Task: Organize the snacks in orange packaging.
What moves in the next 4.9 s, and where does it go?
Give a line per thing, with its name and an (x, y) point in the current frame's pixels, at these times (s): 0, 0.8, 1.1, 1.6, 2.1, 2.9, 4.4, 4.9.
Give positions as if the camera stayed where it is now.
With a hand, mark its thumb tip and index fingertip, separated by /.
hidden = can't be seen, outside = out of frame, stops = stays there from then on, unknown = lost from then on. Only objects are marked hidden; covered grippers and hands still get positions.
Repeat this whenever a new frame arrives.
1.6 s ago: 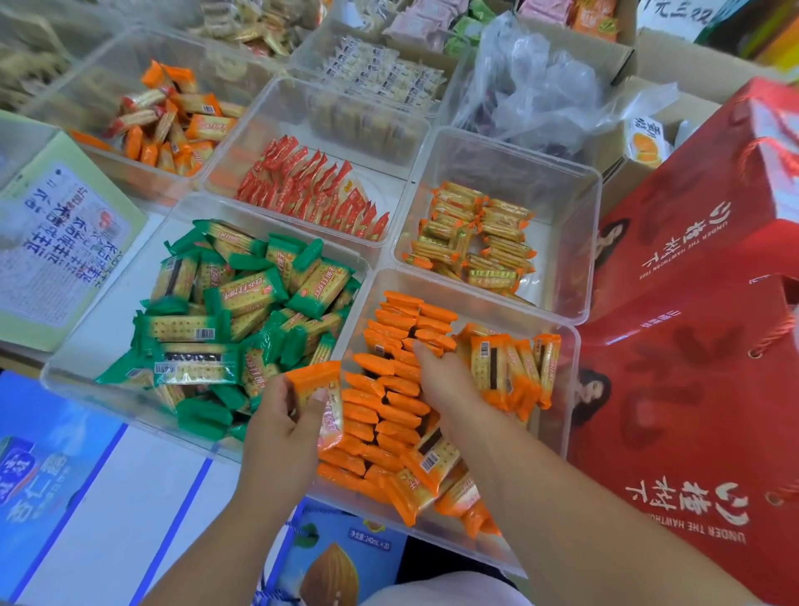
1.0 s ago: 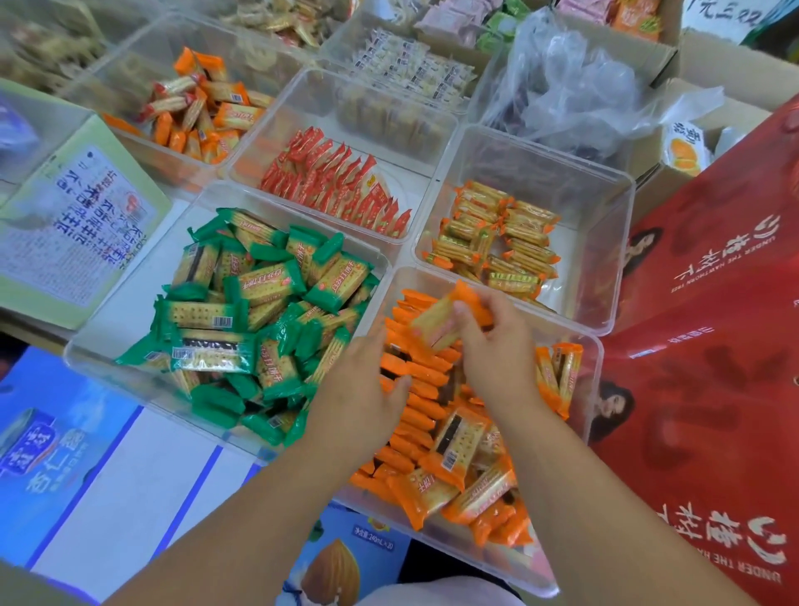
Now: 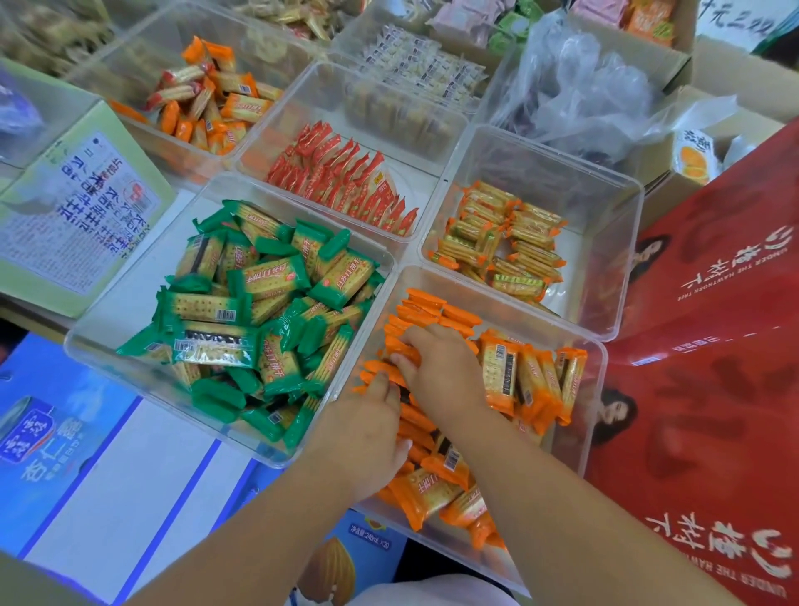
orange cracker packet: (424, 491) (424, 491) (424, 491) (443, 495) (428, 474) (407, 451) (410, 451) (376, 421)
bunch of orange cracker packets: hidden hidden hidden hidden (456, 483) (455, 492) (473, 459) (482, 444)
left hand: (412, 430)/(397, 374) (365, 443)/(344, 375) (368, 444)/(346, 374) (442, 516)/(448, 454) (399, 454)/(410, 417) (395, 445)/(394, 410) (400, 445)/(406, 420) (356, 426)/(373, 405)
right hand: (393, 353)/(401, 343) (395, 353)/(410, 344) (393, 350)/(417, 345) (447, 529)/(460, 446) (444, 502)/(483, 400) (472, 447)/(475, 446) (470, 469)/(466, 456) (470, 455)/(477, 426)

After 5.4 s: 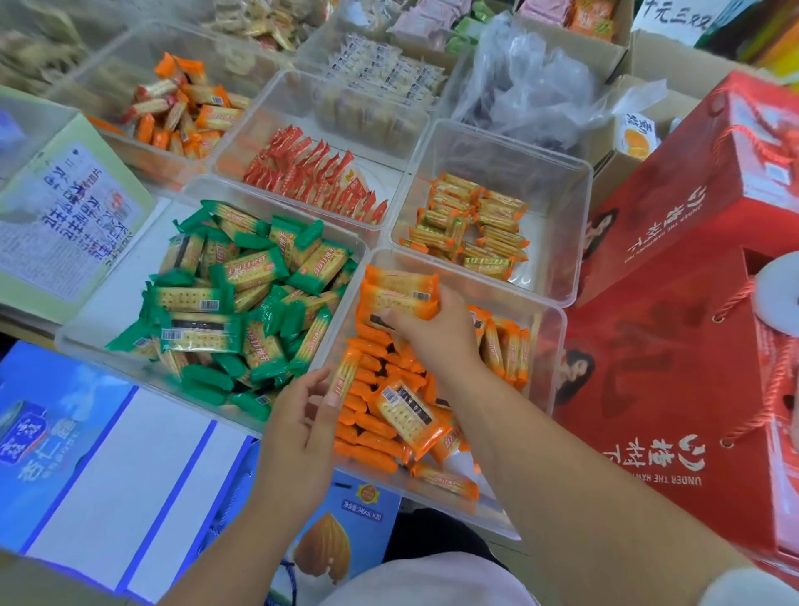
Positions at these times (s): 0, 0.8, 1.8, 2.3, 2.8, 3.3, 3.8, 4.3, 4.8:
orange cracker packet: (342, 376) (382, 390) (371, 409) (375, 417) (373, 413) (372, 415) (388, 414) (399, 417) (422, 422)
orange cracker packet: (409, 415) (418, 419) (397, 449) (445, 467) (434, 475) (423, 478) (424, 479) (418, 474) hidden
left hand: (333, 391)/(332, 368) (383, 408)/(378, 378) (369, 416)/(372, 389) (375, 420)/(375, 398) (373, 419)/(372, 395) (377, 418)/(373, 412) (383, 413)/(386, 410) (399, 414)/(397, 411) (435, 417)/(424, 416)
right hand: (382, 308)/(404, 288) (413, 457)/(425, 406) (397, 448)/(410, 451) (457, 481)/(469, 468) (463, 460)/(467, 467) (423, 459)/(415, 428) (419, 462)/(424, 442) (419, 448)/(405, 438) (442, 479)/(418, 441)

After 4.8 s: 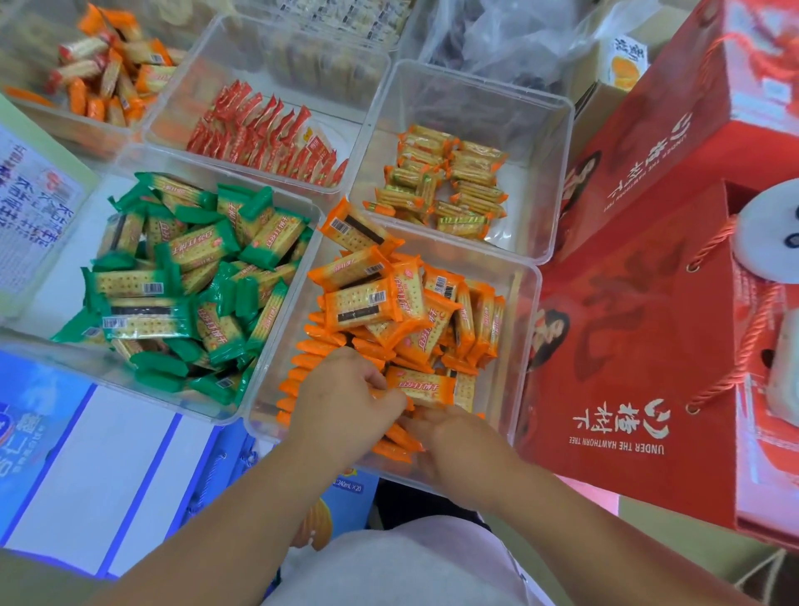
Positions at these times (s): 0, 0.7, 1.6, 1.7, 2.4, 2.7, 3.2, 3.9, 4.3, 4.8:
left hand: (398, 391)/(387, 391) (407, 441)/(404, 412) (375, 420)/(404, 401) (370, 425)/(398, 398) (390, 430)/(402, 380) (394, 427)/(403, 382) (394, 421)/(402, 382) (394, 420)/(409, 386) (394, 422)/(407, 386) (392, 423)/(405, 392)
right hand: (413, 451)/(390, 414) (435, 410)/(431, 361) (453, 428)/(437, 399) (439, 428)/(428, 392) (413, 389)/(400, 373) (421, 402)/(422, 370) (467, 438)/(459, 417) (403, 394)/(388, 369) (409, 397)/(398, 362) (417, 401)/(403, 366)

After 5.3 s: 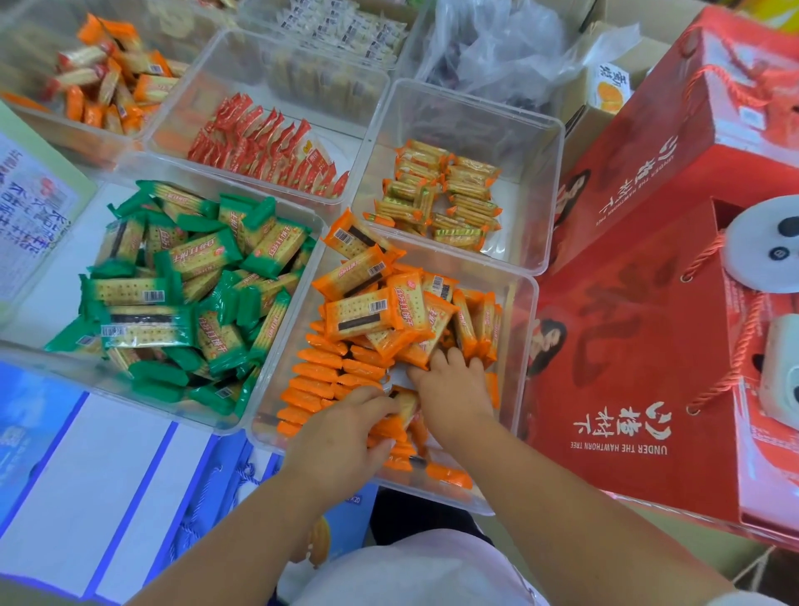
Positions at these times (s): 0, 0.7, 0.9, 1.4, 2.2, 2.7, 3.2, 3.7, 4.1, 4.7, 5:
orange cracker packet: (408, 304) (408, 304) (408, 304) (408, 304) (408, 304) (408, 304) (414, 301) (410, 295) (425, 320) (445, 334) (377, 377)
left hand: (394, 437)/(403, 404) (404, 433)/(413, 396) (402, 447)/(409, 400) (397, 440)/(408, 398) (407, 442)/(411, 388) (393, 407)/(385, 356) (399, 377)/(430, 306) (394, 350)/(436, 289) (388, 385)/(408, 345) (348, 417)/(348, 371) (321, 387)/(308, 338)
right hand: (428, 397)/(411, 372) (417, 401)/(413, 368) (409, 399)/(413, 360) (397, 397)/(411, 369) (423, 376)/(429, 349) (419, 367)/(428, 383) (410, 330)/(414, 333) (415, 320)/(415, 319) (414, 296)/(422, 306) (428, 322)/(434, 311) (359, 368)/(364, 347)

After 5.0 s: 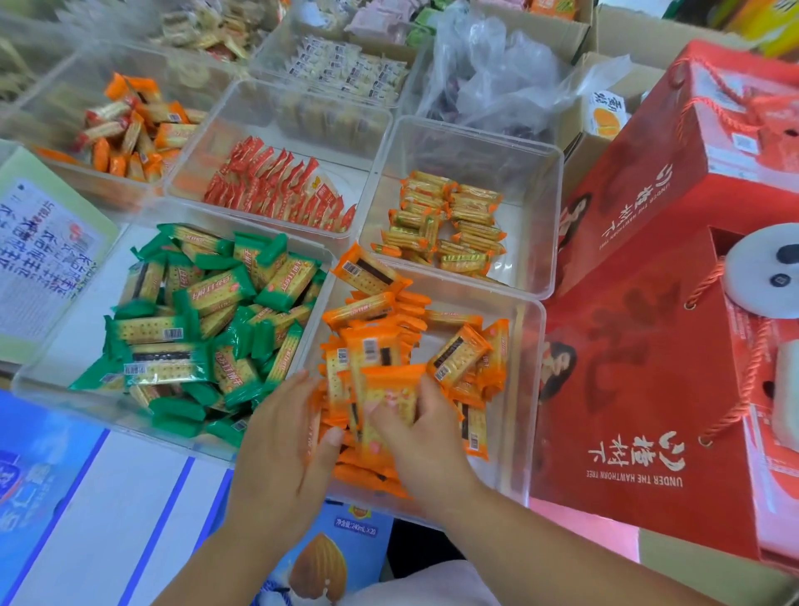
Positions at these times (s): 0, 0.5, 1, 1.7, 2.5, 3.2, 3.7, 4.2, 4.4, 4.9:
orange cracker packet: (388, 410) (426, 405) (481, 383) (454, 386) (422, 395) hidden hidden hidden hidden hidden
orange cracker packet: (457, 356) (457, 356) (457, 356) (457, 356) (457, 356) (457, 356) (457, 356) (427, 347) (427, 355) hidden
left hand: (334, 422)/(320, 372) (361, 424)/(337, 383) (421, 410)/(431, 377) (430, 430)/(447, 399) (414, 421)/(404, 409) (373, 462)/(349, 400) (409, 460)/(398, 396) (416, 458)/(401, 405) (414, 460)/(400, 406) (428, 445)/(422, 353)
right hand: (370, 402)/(374, 380) (405, 410)/(411, 382) (478, 388)/(470, 368) (455, 393)/(447, 365) (415, 394)/(411, 385) (423, 380)/(411, 381) (414, 383)/(407, 383) (433, 350)/(443, 318) (433, 364)/(433, 348) (423, 370)/(412, 364)

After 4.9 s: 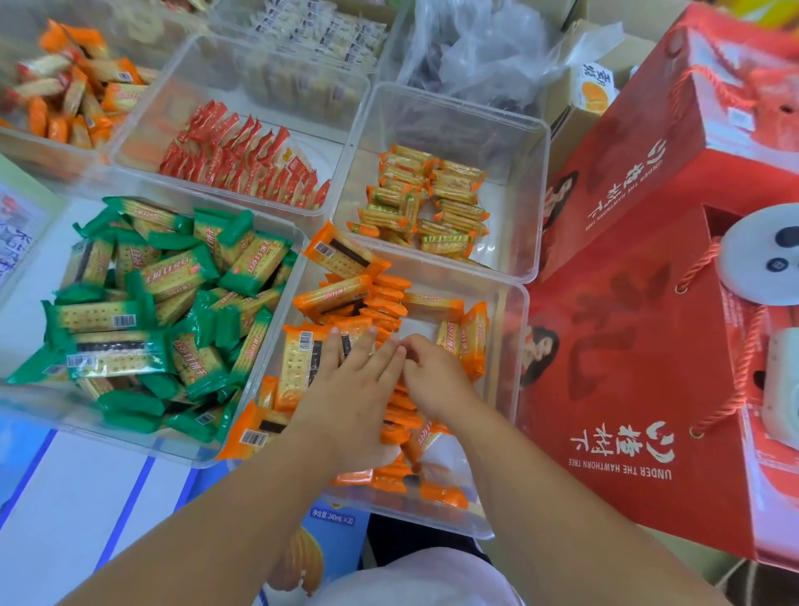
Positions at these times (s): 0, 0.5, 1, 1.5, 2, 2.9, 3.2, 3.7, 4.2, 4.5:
orange cracker packet: (433, 307) (422, 313) (420, 324) (415, 334) (406, 344) (408, 359) (408, 359) hidden hidden hidden
orange cracker packet: (449, 340) (449, 340) (449, 340) (449, 340) (449, 340) (449, 332) (426, 333) (401, 339) (409, 345) (409, 345)
right hand: (402, 357)/(391, 350) (450, 326)/(444, 310) (447, 333)/(444, 318) (415, 345)/(431, 323) (407, 342)/(408, 339) (443, 377)/(439, 316) (444, 359)/(444, 309) (415, 343)/(402, 327) (436, 340)/(431, 319) (436, 363)/(428, 324)

